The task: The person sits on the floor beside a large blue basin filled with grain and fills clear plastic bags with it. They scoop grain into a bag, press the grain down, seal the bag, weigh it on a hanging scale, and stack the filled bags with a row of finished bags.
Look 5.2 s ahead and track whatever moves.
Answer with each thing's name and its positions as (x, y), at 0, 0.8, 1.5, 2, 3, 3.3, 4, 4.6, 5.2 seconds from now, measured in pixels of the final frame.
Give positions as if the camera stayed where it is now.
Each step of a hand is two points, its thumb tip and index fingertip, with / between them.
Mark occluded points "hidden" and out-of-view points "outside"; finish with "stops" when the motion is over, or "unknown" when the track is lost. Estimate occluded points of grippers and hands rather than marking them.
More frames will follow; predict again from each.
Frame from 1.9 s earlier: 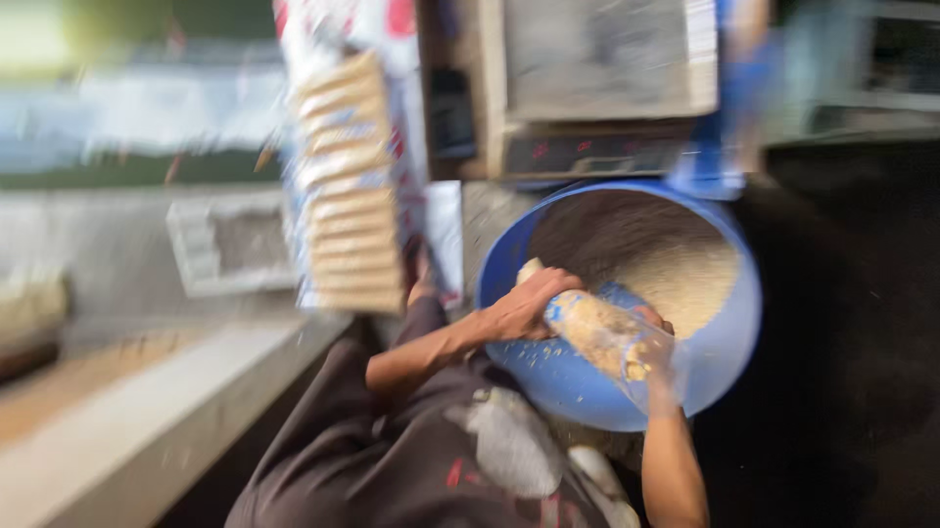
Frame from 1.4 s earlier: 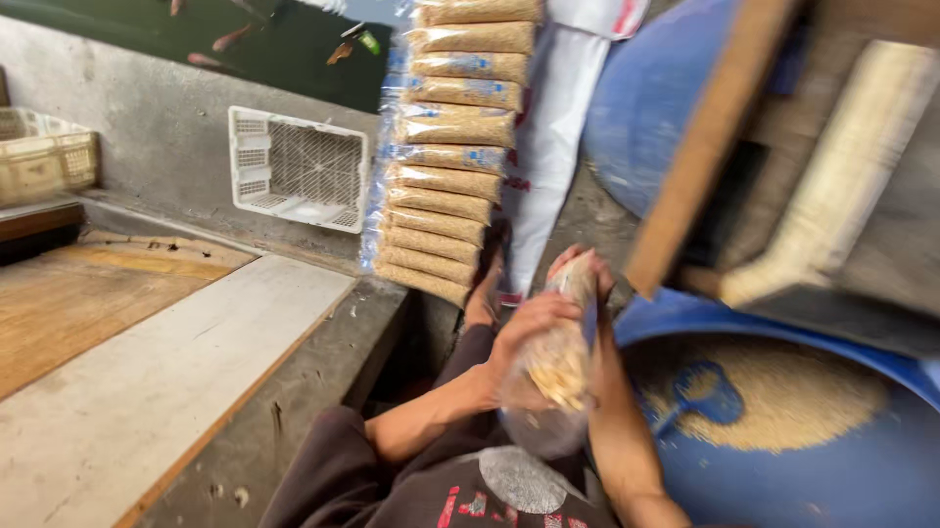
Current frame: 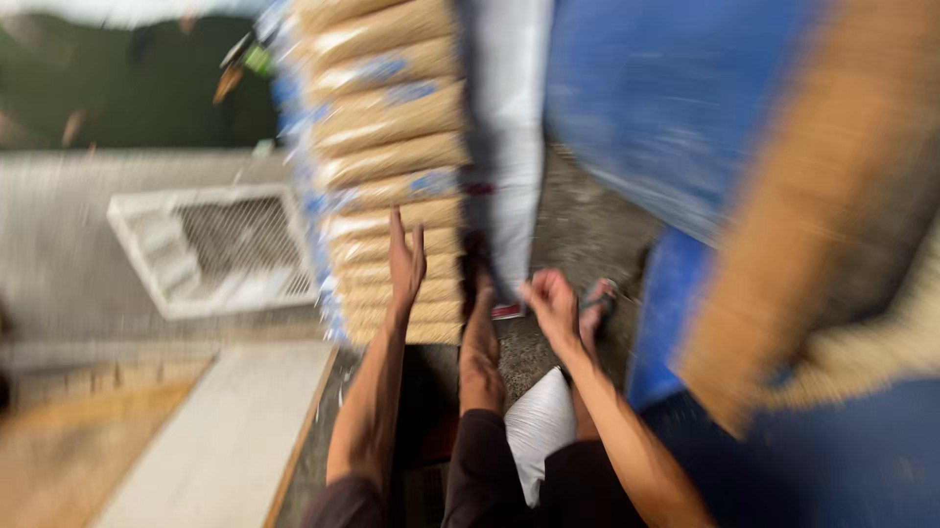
clear plastic bag with blue print: hidden outside (791, 452) (712, 402) (818, 442) (794, 407) (741, 372) (802, 374) (766, 375)
blue plastic scoop: (766, 386) (766, 386) (766, 386) (766, 386) (766, 386) (766, 386) (732, 381) (701, 376) (816, 495)
clear plastic funnel: hidden hidden hidden (808, 422) outside outside (898, 485) outside (872, 504)
left hand: (420, 217)/(393, 195) outside (794, 433)/(776, 427) (677, 417)/(692, 390) (798, 484)/(828, 474) (756, 437)/(799, 442) (725, 415)/(728, 387) (773, 419)/(764, 402) (758, 414)/(767, 398)
right hand: (517, 279)/(530, 275) outside (809, 467)/(809, 449) (710, 439)/(708, 435) outside (781, 496)/(807, 471) (762, 317)/(750, 326) (652, 368)/(655, 393) (744, 479)/(743, 459)

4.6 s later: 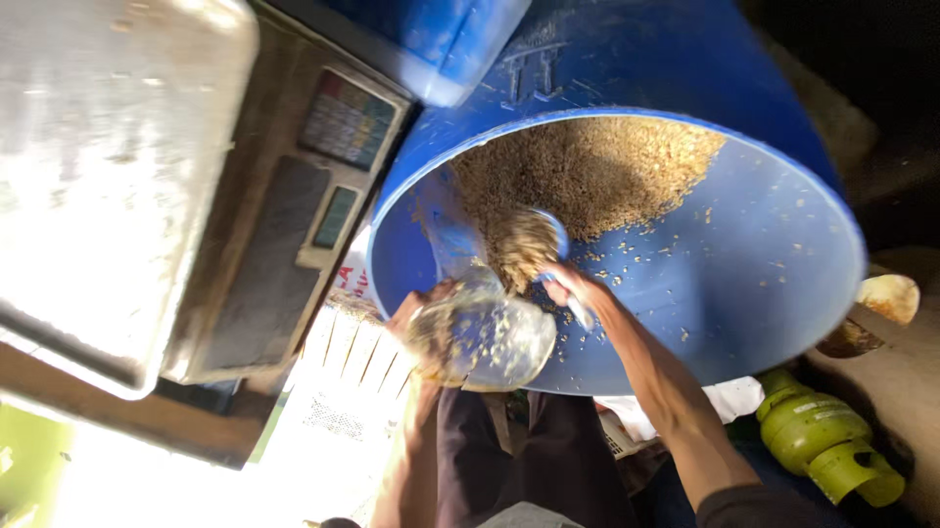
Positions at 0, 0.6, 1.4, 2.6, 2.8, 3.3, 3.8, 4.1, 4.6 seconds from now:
clear plastic bag with blue print: (449, 235) (479, 237) (524, 236) (524, 237) (518, 232) (524, 240) (518, 238) (503, 232) (551, 248)
blue plastic scoop: (529, 245) (665, 247) (726, 251) (766, 266) (763, 263) (771, 301) (787, 272) (692, 214) (521, 131)
clear plastic funnel: (482, 334) (542, 279) (611, 291) (621, 288) (621, 279) (622, 287) (620, 294) (618, 253) (614, 188)
left hand: (446, 298)/(448, 284) (515, 264)/(510, 244) (558, 281)/(560, 260) (563, 282)/(565, 263) (564, 286)/(568, 268) (582, 287)/(580, 263) (562, 285)/(563, 264) (538, 257)/(540, 244) (577, 305)/(527, 252)
right hand: (527, 262)/(545, 279) (620, 296)/(625, 270) (679, 314)/(683, 300) (686, 324)/(708, 303) (679, 324)/(710, 297) (688, 328)/(718, 296) (709, 342)/(740, 305) (704, 313)/(726, 264) (582, 286)/(588, 283)

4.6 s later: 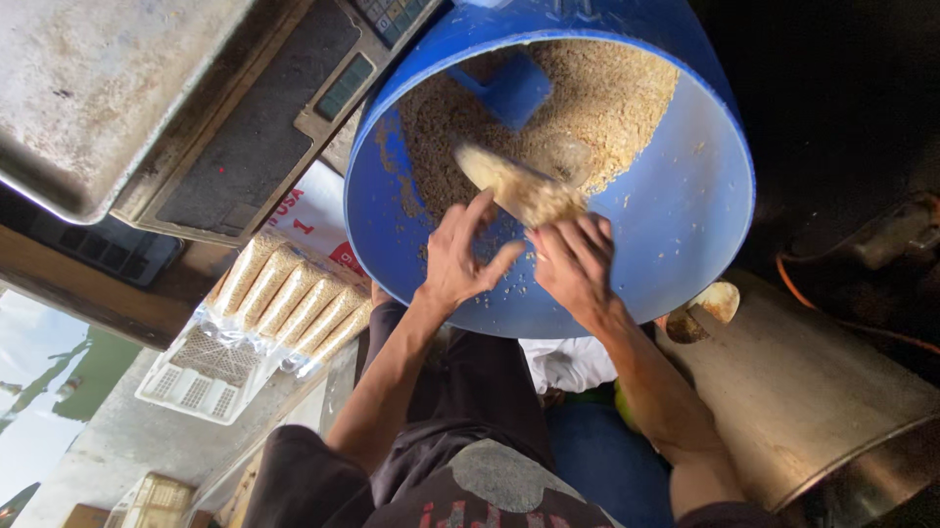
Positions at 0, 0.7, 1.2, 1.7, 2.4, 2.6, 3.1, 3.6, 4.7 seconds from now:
clear plastic bag with blue print: (517, 191) (534, 190) (698, 102) outside outside (172, 99) (304, 335) (488, 202) (510, 175)
left hand: (535, 242)/(504, 185) (467, 288)/(432, 233) (470, 223)/(413, 125) (174, 122)/outside (178, 11)/outside (150, 222)/outside (390, 304)/(358, 251) (460, 200)/(433, 162) (467, 184)/(450, 139)
right hand: (537, 230)/(544, 228) (575, 204)/(577, 215) outside outside outside (684, 128)/(678, 138) (436, 189)/(437, 179) (547, 130)/(527, 130) (623, 167)/(594, 171)

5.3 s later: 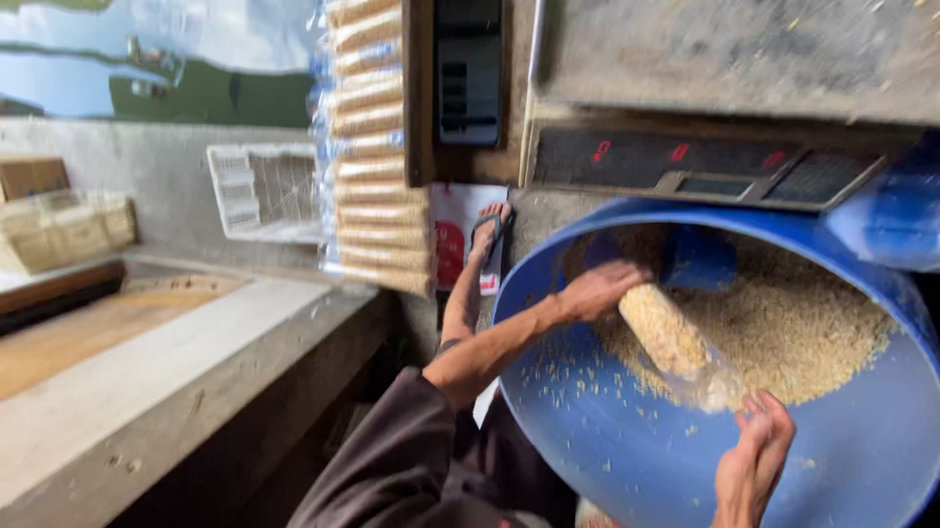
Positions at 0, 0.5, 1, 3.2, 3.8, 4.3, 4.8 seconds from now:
clear plastic bag with blue print: (673, 337) (662, 338) (655, 389) (354, 101) hidden hidden hidden
left hand: (625, 312)/(653, 278) (624, 344)/(643, 283) (642, 390)/(659, 350) (349, 64)/(313, 45) (620, 405)/(625, 375) (599, 376)/(622, 358) (750, 430)/(764, 365)
right hand: (729, 407)/(765, 395) (693, 380)/(691, 372) (744, 427)/(757, 409) (415, 52)/(420, 65) (680, 397)/(689, 392) (859, 192)/(862, 170) unknown

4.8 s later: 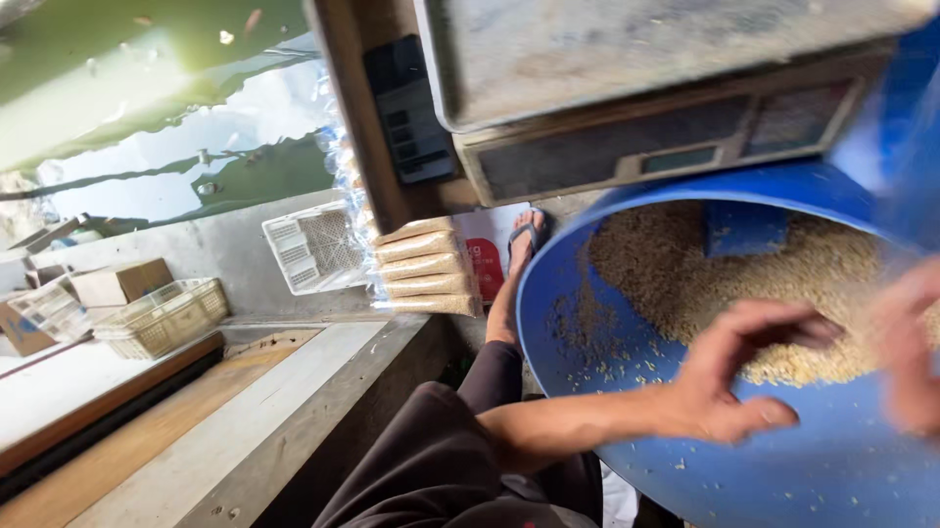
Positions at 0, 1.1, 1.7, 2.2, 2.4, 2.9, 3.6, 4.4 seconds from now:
clear plastic bag with blue print: hidden (577, 288) (634, 292) (687, 309) (684, 291) (602, 251) (623, 253) (651, 219)
blue plastic scoop: (743, 230) (743, 230) hidden hidden hidden hidden hidden (718, 363)
clear plastic funnel: (737, 324) (737, 324) (730, 334) (708, 483) (683, 417) (590, 321) (577, 314) (636, 295)
left hand: (782, 403)/(787, 328) (584, 311)/(575, 306) (595, 299)/(624, 282) (658, 339)/(682, 331) (643, 337)/(666, 331) (573, 281)/(589, 275) (579, 270)/(581, 259) (626, 265)/(631, 248)

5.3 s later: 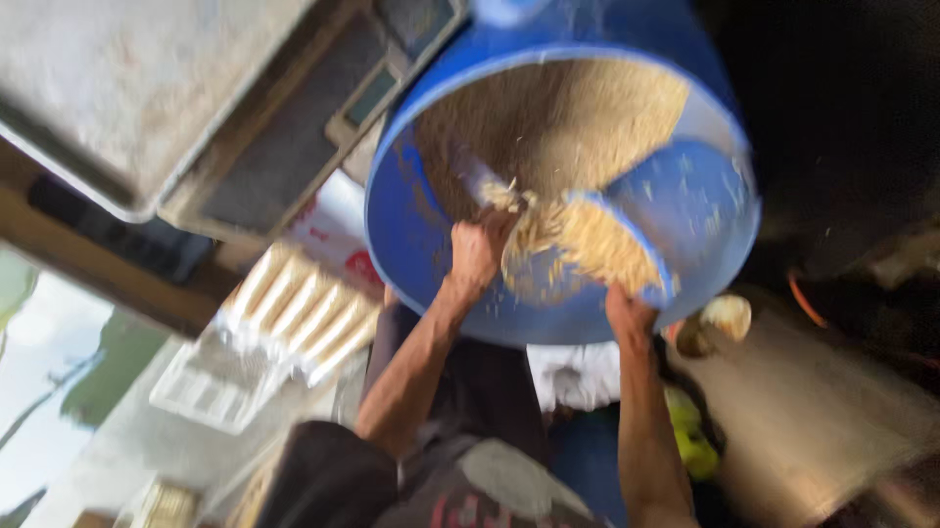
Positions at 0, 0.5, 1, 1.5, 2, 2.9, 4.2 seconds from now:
clear plastic bag with blue print: (485, 183) (494, 185) (495, 192) (489, 198) (488, 186) (478, 202) (567, 238)
blue plastic scoop: (661, 227) (668, 233) (672, 246) (667, 248) (669, 255) (584, 152) (557, 166)
clear plastic funnel: (546, 257) (569, 261) (564, 257) (558, 254) (559, 246) (542, 182) hidden
left hand: (517, 226)/(518, 206) (525, 232)/(529, 213) (522, 230)/(533, 210) (516, 226)/(520, 215) (519, 230)/(525, 206) (483, 209)/(486, 198) (528, 298)/(491, 217)
right hand: (606, 272)/(610, 253) (621, 287)/(633, 269) (616, 276)/(631, 262) (610, 286)/(624, 270) (606, 283)/(621, 266) (576, 259)/(588, 216) (629, 252)/(629, 250)

